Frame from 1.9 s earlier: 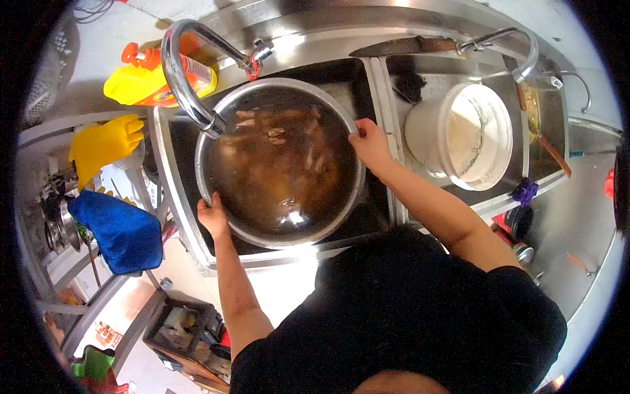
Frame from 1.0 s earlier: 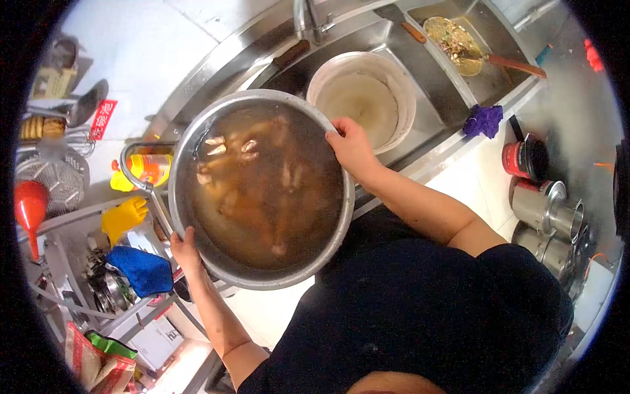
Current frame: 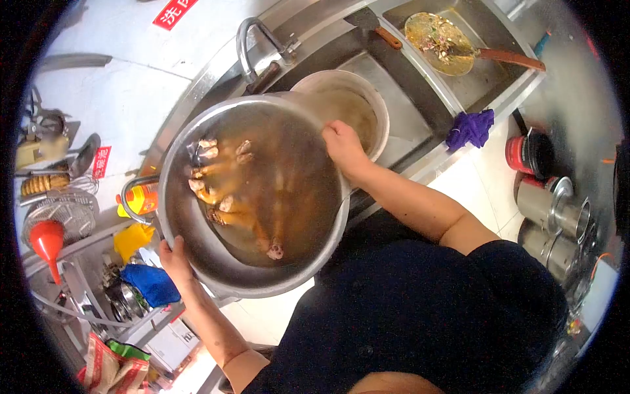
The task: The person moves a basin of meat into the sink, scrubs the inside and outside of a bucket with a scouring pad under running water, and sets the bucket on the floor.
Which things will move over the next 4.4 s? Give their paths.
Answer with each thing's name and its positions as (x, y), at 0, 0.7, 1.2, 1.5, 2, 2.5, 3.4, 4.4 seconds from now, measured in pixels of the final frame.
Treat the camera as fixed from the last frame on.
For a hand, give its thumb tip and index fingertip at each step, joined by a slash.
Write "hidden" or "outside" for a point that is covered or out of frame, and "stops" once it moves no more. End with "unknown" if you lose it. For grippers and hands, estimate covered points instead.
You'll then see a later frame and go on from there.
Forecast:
steel basin of meat: (254, 195) (244, 206) (243, 212) (221, 230) (218, 230) (230, 217) stops
white plastic bucket: (343, 113) (343, 113) (343, 113) (343, 113) (343, 113) (343, 113) (341, 124) (332, 132)
dark steel wool scouring pad: (292, 113) (292, 113) (292, 113) (292, 113) (292, 113) (292, 113) (292, 113) (341, 52)
left hand: (178, 236)/(177, 232) (173, 246)/(173, 241) (198, 253)/(195, 248) (194, 265)/(195, 268) (204, 265)/(206, 271) (216, 247)/(215, 252) (315, 164)/(296, 153) (278, 148)/(274, 147)
right hand: (325, 129)/(320, 130) (328, 125)/(324, 125) (297, 136)/(298, 128) (258, 166)/(260, 158) (230, 191)/(232, 184) (241, 183)/(245, 175) (358, 88)/(356, 74) (346, 52)/(336, 41)

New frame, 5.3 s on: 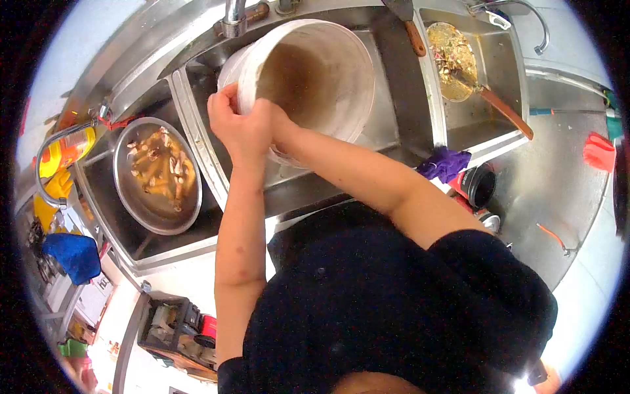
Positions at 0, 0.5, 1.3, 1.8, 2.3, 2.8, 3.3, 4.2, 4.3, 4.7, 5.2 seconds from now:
white plastic bucket: (300, 91) (326, 87) (366, 74) (360, 81) (323, 84) (296, 85) (318, 93) (323, 77) (325, 79) (320, 82) (314, 98)
dark steel wool scouring pad: (323, 91) (307, 126) (314, 125) (319, 124) (346, 112) (271, 128) (303, 90) (311, 120) (281, 124) (294, 63) (304, 148)
left hand: (255, 99)/(240, 90) (287, 75)/(267, 66) (329, 62)/(311, 49) (309, 64)/(293, 53) (294, 130)/(287, 131) (241, 120)/(232, 123) (280, 98)/(261, 86) (300, 70)/(287, 41) (295, 75)/(284, 44) (256, 83)/(250, 54) (244, 85)/(238, 75)
right hand: (245, 123)/(243, 115) (317, 126)/(310, 121) (283, 119)/(277, 103) (329, 136)/(316, 119) (365, 108)/(354, 100) (275, 130)/(258, 116) (306, 107)/(300, 103) (314, 130)/(311, 126) (278, 137)/(272, 131) (315, 95)/(310, 87) (309, 149)/(291, 148)

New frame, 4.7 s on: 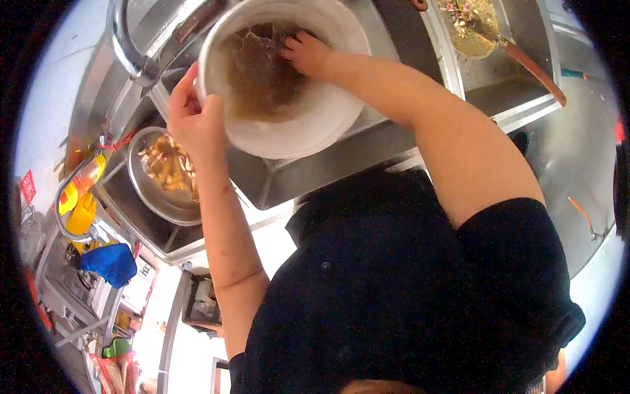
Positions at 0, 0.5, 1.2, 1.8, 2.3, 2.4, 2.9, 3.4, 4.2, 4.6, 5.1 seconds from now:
white plastic bucket: (283, 74) (293, 83) (281, 94) (272, 91) (295, 68) (292, 66) (303, 68) (303, 68) (301, 61) (309, 56) (316, 70)
dark steel wool scouring pad: (276, 41) (291, 141) (294, 133) (287, 111) (290, 115) (290, 116) (310, 124) (291, 109) (319, 93) (337, 71) (334, 35)
left hand: (213, 95)/(198, 67) (213, 89)/(207, 78) (274, 153)/(276, 146) (215, 108)/(198, 104) (259, 71)/(235, 63) (253, 69)/(228, 57) (259, 62)/(233, 45) (262, 70)/(237, 51) (259, 62)/(234, 38) (255, 62)/(234, 42) (249, 102)/(238, 84)
right hand: (305, 71)/(299, 63) (295, 143)/(278, 142) (314, 135)/(296, 127) (301, 124)/(294, 120) (263, 119)/(255, 112) (290, 125)/(281, 122) (315, 128)/(299, 125) (286, 132)/(271, 123) (331, 105)/(323, 94) (344, 81)/(342, 75) (335, 60)/(333, 53)

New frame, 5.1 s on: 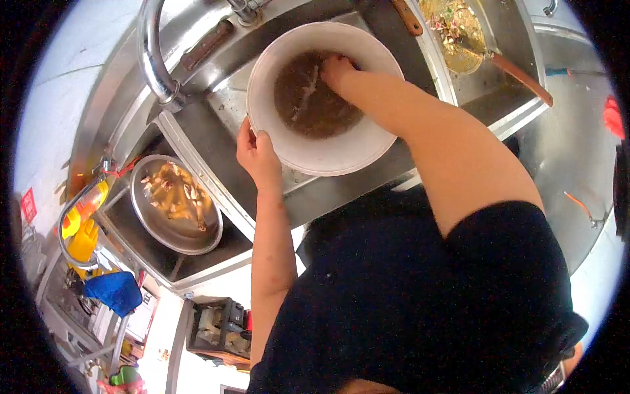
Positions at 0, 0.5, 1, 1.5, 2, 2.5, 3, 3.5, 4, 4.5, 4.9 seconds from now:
white plastic bucket: (325, 98) (325, 94) (325, 94) (310, 116) (303, 116) (305, 120) (305, 114) (309, 124) (308, 128) (304, 122) (310, 127)
dark steel wool scouring pad: (333, 61) (287, 54) (289, 148) (295, 149) (233, 146) (368, 83) (251, 57) (280, 58) (362, 82) (251, 68) (332, 59)
left hand: (262, 131)/(250, 113) (256, 128)/(248, 113) (252, 121)/(247, 110) (305, 156)/(285, 153) (245, 145)/(233, 142) (241, 134)/(233, 123) (235, 129)/(226, 110) (240, 142)/(221, 123) (236, 118)/(230, 108) (232, 113)/(223, 110) (247, 139)/(231, 125)
right hand: (335, 86)/(333, 79) (282, 45)/(274, 47) (297, 159)/(286, 148) (332, 155)/(295, 146) (232, 133)/(227, 132) (363, 100)/(387, 70) (260, 69)/(249, 53) (284, 66)/(277, 54) (352, 85)/(366, 71) (258, 74)/(254, 61) (330, 71)/(331, 51)

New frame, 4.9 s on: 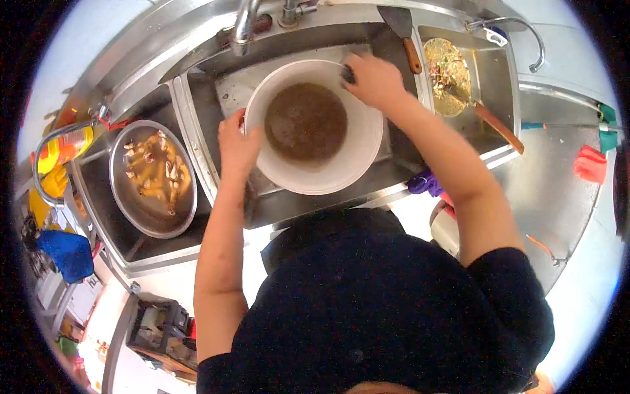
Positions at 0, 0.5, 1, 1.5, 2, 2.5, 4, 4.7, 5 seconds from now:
white plastic bucket: (313, 127) (307, 123) (303, 135) (309, 131) (300, 134) (295, 129) (299, 121) (307, 107) (310, 109)
dark steel wool scouring pad: (348, 74) (358, 80) (273, 75) (410, 138) (315, 99) (292, 151) (294, 156) (334, 62) (260, 125)
left hand: (255, 122)/(244, 107) (245, 101)/(238, 88) (247, 104)/(245, 93) (247, 112)/(242, 99) (241, 131)/(238, 113) (242, 126)/(239, 108) (251, 113)/(247, 98) (242, 114)/(238, 100) (243, 110)/(241, 96)
right hand: (345, 82)/(350, 67) (351, 90)/(360, 74) (278, 78)/(274, 69) (433, 133)/(410, 122) (312, 118)/(315, 100) (291, 152)/(281, 147) (295, 150)/(291, 145) (339, 50)/(327, 45) (257, 128)/(250, 123)

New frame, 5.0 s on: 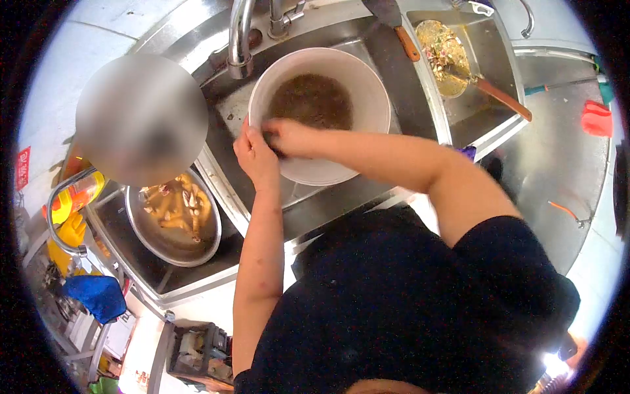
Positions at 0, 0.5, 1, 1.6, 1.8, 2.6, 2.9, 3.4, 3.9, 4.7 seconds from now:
white plastic bucket: (319, 116) (303, 120) (306, 115) (305, 116) (307, 117) (303, 122) (312, 117) (326, 121) (368, 111) (337, 141)
dark steel wool scouring pad: (272, 141) (301, 90) (311, 120) (319, 150) (295, 76) (328, 102) (338, 110) (326, 166) hidden hidden
left hand: (251, 129)/(247, 116) (261, 132)/(250, 117) (256, 125)/(245, 110) (256, 122)/(248, 108) (257, 117)/(251, 108) (264, 125)/(257, 108) (266, 122)/(258, 107) (258, 135)/(252, 132) (290, 134)/(307, 134) (402, 96)/(399, 93)
right hand: (269, 144)/(261, 140) (298, 98)/(296, 98) (261, 120)/(257, 126) (305, 144)/(304, 134) (279, 85)/(281, 82) (299, 142)/(296, 138) (333, 117)/(332, 111) (339, 195)/(333, 176) (371, 175)/(366, 163) (405, 144)/(389, 136)

